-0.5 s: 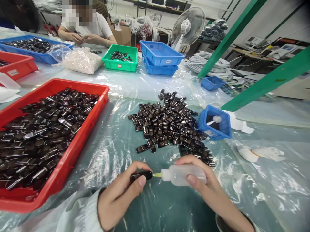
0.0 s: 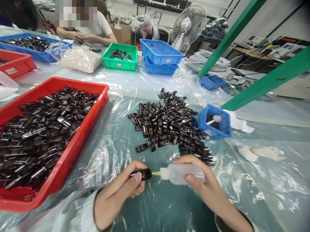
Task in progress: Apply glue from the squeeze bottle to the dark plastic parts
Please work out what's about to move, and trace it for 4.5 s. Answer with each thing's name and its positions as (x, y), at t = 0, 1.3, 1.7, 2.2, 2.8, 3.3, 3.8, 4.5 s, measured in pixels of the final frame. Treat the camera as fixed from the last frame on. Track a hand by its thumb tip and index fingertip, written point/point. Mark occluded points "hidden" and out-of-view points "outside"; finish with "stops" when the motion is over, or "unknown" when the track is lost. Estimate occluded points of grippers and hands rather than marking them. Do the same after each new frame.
translucent glue squeeze bottle: (184, 174) (181, 176) (181, 177) (182, 178) (177, 152) (174, 152) stops
dark plastic part: (142, 174) (140, 176) (141, 178) (143, 180) (131, 153) (134, 158) (139, 169) (140, 177)
left hand: (142, 170)/(148, 179) (141, 171)/(146, 184) (143, 172)/(149, 181) (145, 176)/(151, 183) (128, 152)/(134, 152) (134, 155)/(140, 155) (138, 164)/(146, 175) (142, 176)/(151, 190)
right hand: (185, 173)/(175, 164) (182, 178)/(173, 166) (182, 177)/(174, 167) (182, 178)/(175, 170) (174, 156)/(174, 146) (151, 170)/(143, 165) (148, 166)/(149, 169) (145, 177)/(148, 173)

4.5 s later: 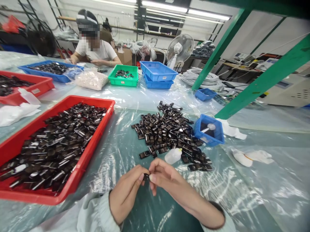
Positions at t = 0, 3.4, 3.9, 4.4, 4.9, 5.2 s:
translucent glue squeeze bottle: (173, 156) (185, 171) (183, 174) stops
dark plastic part: (145, 155) (143, 163) (147, 170) (146, 172) (148, 174) (148, 175)
left hand: (148, 176)/(156, 190) (143, 167)/(147, 159) (145, 173)/(151, 164) (146, 176)/(152, 166) (145, 177)/(152, 168) (145, 177)/(152, 172)
right hand: (150, 176)/(152, 174) (183, 167)/(179, 165) (182, 170)/(177, 168) (184, 170)/(177, 168) (184, 171)/(176, 171) (182, 173)/(177, 171)

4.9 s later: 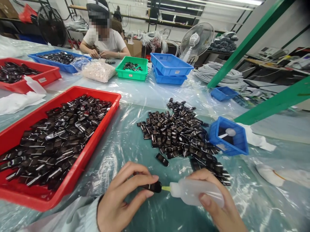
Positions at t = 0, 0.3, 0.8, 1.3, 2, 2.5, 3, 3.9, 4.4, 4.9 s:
translucent glue squeeze bottle: (199, 193) (198, 194) (198, 192) (199, 193) (197, 192) (195, 183) (180, 166) stops
dark plastic part: (153, 187) (152, 187) (152, 181) (153, 185) (152, 185) (146, 175) (141, 167) (148, 180) (152, 187) hidden
left hand: (149, 188)/(159, 180) (148, 187)/(158, 183) (143, 184)/(157, 172) (146, 186)/(158, 177) (147, 188)/(157, 180) (144, 177)/(151, 169) (141, 170)/(145, 160) (146, 185)/(154, 175) (143, 187)/(154, 180) (89, 146)/(74, 118)
right hand: (200, 190)/(187, 184) (197, 192)/(188, 185) (198, 194)/(189, 181) (201, 193)/(190, 183) (200, 194)/(188, 181) (196, 176)/(187, 175) (178, 170)/(184, 161) (162, 181)/(162, 186) (159, 186)/(158, 181) (215, 176)/(216, 174)

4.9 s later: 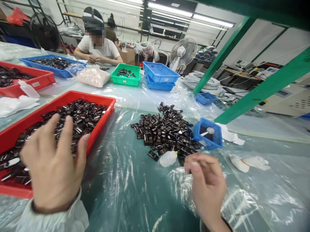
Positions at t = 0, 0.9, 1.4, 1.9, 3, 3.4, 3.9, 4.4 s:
translucent glue squeeze bottle: (168, 159) (179, 159) (177, 168) (184, 171) (180, 176) stops
dark plastic part: (153, 155) (144, 163) (137, 169) (139, 164) (144, 176) (143, 176) stops
left hand: (90, 142)/(79, 119) (140, 161)/(146, 165) (143, 165)/(140, 170) (144, 163)/(148, 163) (150, 181)/(153, 174) (149, 180)/(151, 174) (148, 180)/(151, 173) (145, 180)/(151, 172)
right hand: (191, 161)/(192, 160) (179, 156)/(174, 154) (176, 168)/(170, 160) (184, 168)/(181, 162) (182, 171)/(176, 173) (182, 173)/(175, 171) (182, 173)/(175, 172) (181, 175)/(176, 172)

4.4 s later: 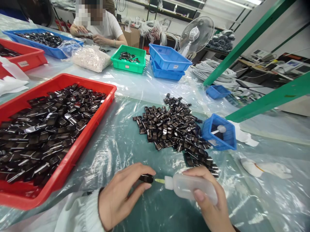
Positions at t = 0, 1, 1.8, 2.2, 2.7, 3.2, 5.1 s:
translucent glue squeeze bottle: (192, 188) (192, 184) (190, 184) (187, 168) (173, 157) stops
dark plastic part: (146, 179) (146, 175) (147, 178) (136, 160) (134, 157) (140, 164) (129, 174)
left hand: (148, 183)/(155, 175) (146, 178)/(152, 168) (146, 180)/(154, 172) (136, 163)/(141, 154) (133, 159)/(141, 150) (140, 169)/(147, 159) (108, 175)/(118, 164)
right hand: (194, 185)/(185, 177) (195, 181)/(185, 173) (192, 177)/(182, 176) (191, 164)/(181, 158) (175, 164)/(184, 158) (146, 164)/(141, 164) (171, 171)/(170, 171)

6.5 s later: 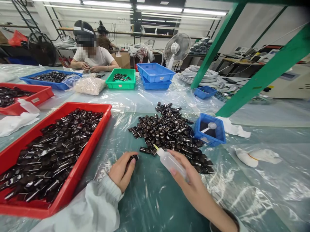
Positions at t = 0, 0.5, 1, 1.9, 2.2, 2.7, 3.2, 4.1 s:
translucent glue squeeze bottle: (172, 165) (173, 169) (182, 177) (176, 180) (177, 181) (175, 180) (174, 181) (177, 177)
dark plastic part: (133, 159) (132, 173) (137, 173) (142, 181) (142, 183) (141, 183) (141, 182) (142, 177)
left hand: (134, 158)/(138, 156) (140, 170)/(134, 176) (142, 175)/(146, 168) (146, 185)/(151, 171) (147, 188)/(151, 172) (147, 188)/(150, 173) (147, 187)/(150, 175) (140, 179)/(147, 167)
right hand: (171, 165)/(167, 153) (174, 168)/(169, 157) (185, 170)/(174, 167) (176, 180)/(168, 172) (175, 183)/(169, 174) (175, 180)/(168, 173) (173, 182)/(167, 173) (177, 175)/(170, 170)

